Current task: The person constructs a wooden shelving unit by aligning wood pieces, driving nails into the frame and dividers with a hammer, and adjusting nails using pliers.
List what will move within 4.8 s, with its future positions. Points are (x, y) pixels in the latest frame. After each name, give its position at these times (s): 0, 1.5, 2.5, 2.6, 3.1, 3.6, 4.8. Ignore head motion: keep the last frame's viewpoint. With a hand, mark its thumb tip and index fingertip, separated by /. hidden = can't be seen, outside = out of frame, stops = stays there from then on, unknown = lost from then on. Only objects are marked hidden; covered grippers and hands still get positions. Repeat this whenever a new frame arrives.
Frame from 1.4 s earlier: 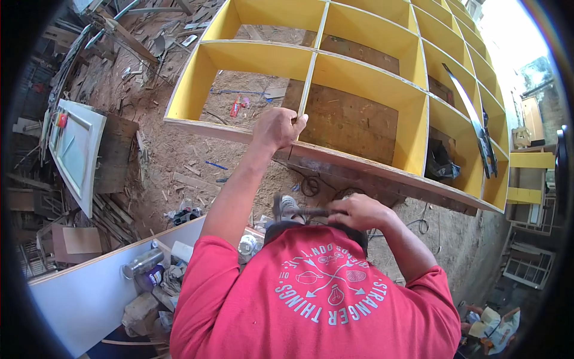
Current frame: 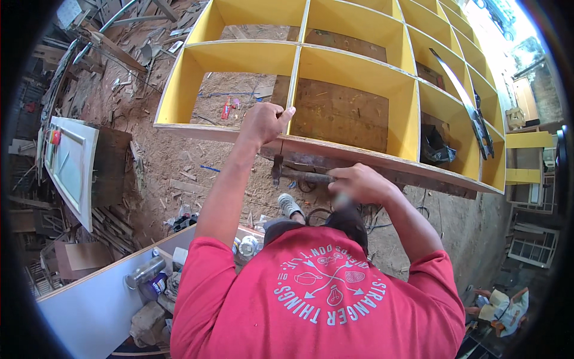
metal hammer with worn dark handle: (303, 176) (401, 115) (395, 110) (385, 109) (382, 104) (354, 92) (352, 85)
left hand: (294, 111)/(276, 124) (294, 125)/(278, 127) (289, 120)/(278, 125) (288, 122)/(275, 127) (286, 109)/(277, 119) (271, 107)/(276, 114) (291, 148)/(293, 149)
right hand: (333, 187)/(330, 179) (391, 133)/(390, 125) (388, 133)/(389, 129) (383, 133)/(384, 129) (376, 133)/(380, 124) (332, 123)/(341, 118) (335, 112)/(345, 106)

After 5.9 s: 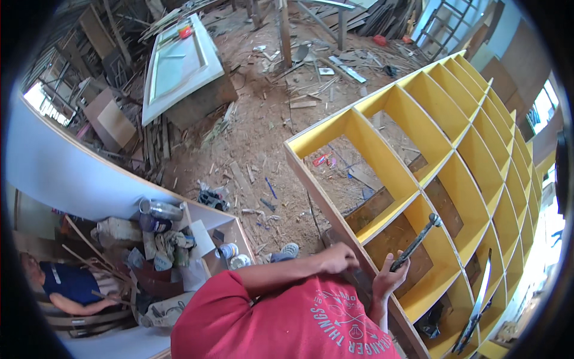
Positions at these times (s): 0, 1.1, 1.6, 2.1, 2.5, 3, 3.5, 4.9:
metal hammer with worn dark handle: (416, 242) (385, 274) (352, 293) (354, 289) (346, 289) (328, 287) (335, 287) (421, 243)
left hand: (357, 264)/(355, 264) (350, 249)/(351, 245) (341, 254)/(344, 253) (345, 249)/(348, 246) (348, 248)/(352, 244) (347, 249)/(352, 245) (348, 247)/(352, 244) (348, 249)/(377, 248)
right hand: (393, 255)/(402, 252) (368, 296)/(378, 293) (347, 311)/(355, 303) (348, 313)/(357, 305) (343, 311)/(352, 303) (337, 309)/(343, 301) (347, 307)/(349, 295) (388, 246)/(395, 247)

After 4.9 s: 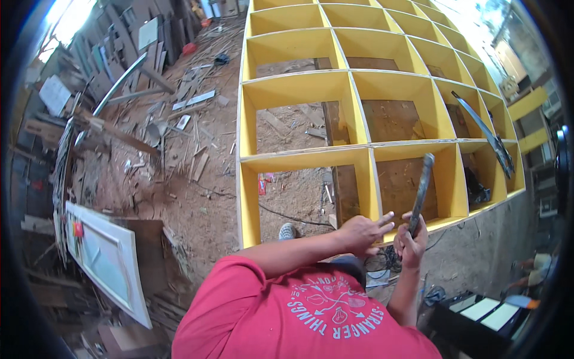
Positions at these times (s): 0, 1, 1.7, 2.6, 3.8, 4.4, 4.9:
metal hammer with worn dark handle: (422, 191) (339, 295) (313, 264) (348, 270) (344, 288) (339, 302) (352, 276)
left hand: (374, 249)/(391, 223) (380, 246)/(386, 228) (371, 255)/(416, 245) (367, 250)/(392, 244) stops
right hand: (402, 226)/(406, 217) (326, 298)/(323, 290) (299, 263)/(296, 258) (334, 269)/(330, 258) (334, 278)/(327, 266) (335, 287)/(330, 275) (338, 270)/(329, 263)

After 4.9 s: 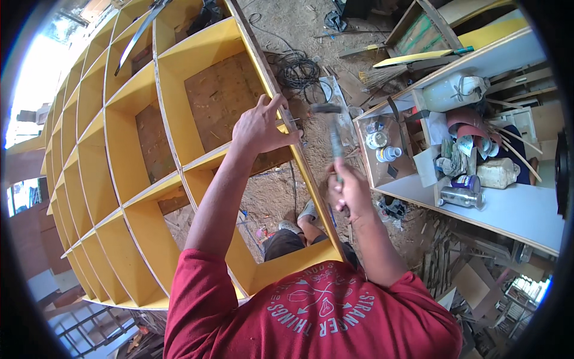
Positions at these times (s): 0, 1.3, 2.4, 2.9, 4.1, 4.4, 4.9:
metal hammer with worn dark handle: (335, 144) (356, 145) (322, 153) (370, 148) (364, 140) (348, 147) (319, 156)
right hand: (333, 165)/(328, 177) (359, 155)/(348, 166) (320, 171)/(314, 184) (357, 158)/(345, 169) (361, 156)/(350, 168) (345, 164)/(336, 175) (320, 179)/(315, 192)

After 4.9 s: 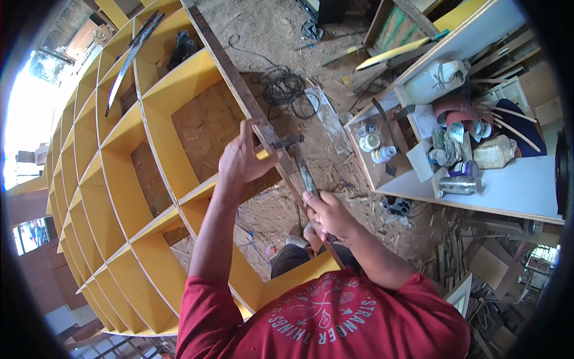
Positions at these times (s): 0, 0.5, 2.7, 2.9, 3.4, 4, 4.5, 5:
metal hammer with worn dark handle: (304, 172) (345, 150) (441, 171) (401, 156) (323, 162) (299, 160) (390, 154) (380, 122)
left hand: (274, 155)/(257, 130) (258, 153)/(252, 146) (249, 128)/(239, 137) (230, 135)/(226, 141) (258, 179)/(246, 166) (278, 168)/(276, 160) (276, 168)/(272, 162) (302, 170)/(295, 163)
right hand: (308, 194)/(305, 208) (344, 165)/(335, 179) (422, 170)/(419, 176) (393, 168)/(394, 170) (327, 175)/(330, 185) (299, 176)/(303, 190) (398, 161)/(402, 164) (398, 127)/(404, 128)

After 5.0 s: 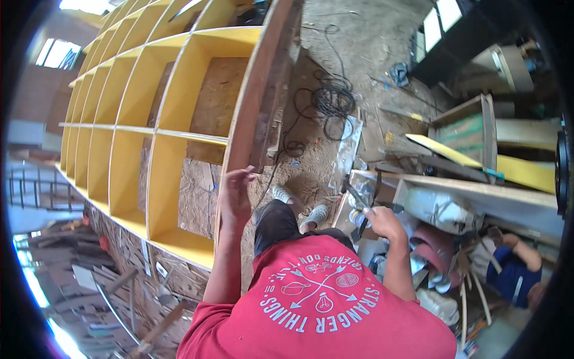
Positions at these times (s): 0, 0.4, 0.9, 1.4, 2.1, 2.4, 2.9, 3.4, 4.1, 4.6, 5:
metal hammer with worn dark handle: (357, 197) (310, 165) (280, 138) (285, 103) (208, 97) (206, 104) hidden hidden (237, 85) (296, 122) (286, 137)
left hand: (247, 180)/(245, 171) (270, 180)/(270, 178) (268, 165)/(268, 164) (275, 165)/(267, 165) (275, 154)/(266, 153) (273, 153)/(264, 152) (268, 152)/(263, 152) (275, 155)/(270, 154) (265, 156)/(261, 159) (256, 154)/(255, 156) (260, 152)/(251, 157)
right hand: (365, 214)/(372, 219) (331, 176)/(336, 166) (296, 119)/(291, 118) (288, 99)/(282, 101) (198, 69)/(198, 70) (192, 74)/(190, 79) (219, 110)/(222, 108) (217, 115)/(220, 111) (252, 53)/(244, 53) (306, 100)/(302, 102) (297, 116)/(290, 122)

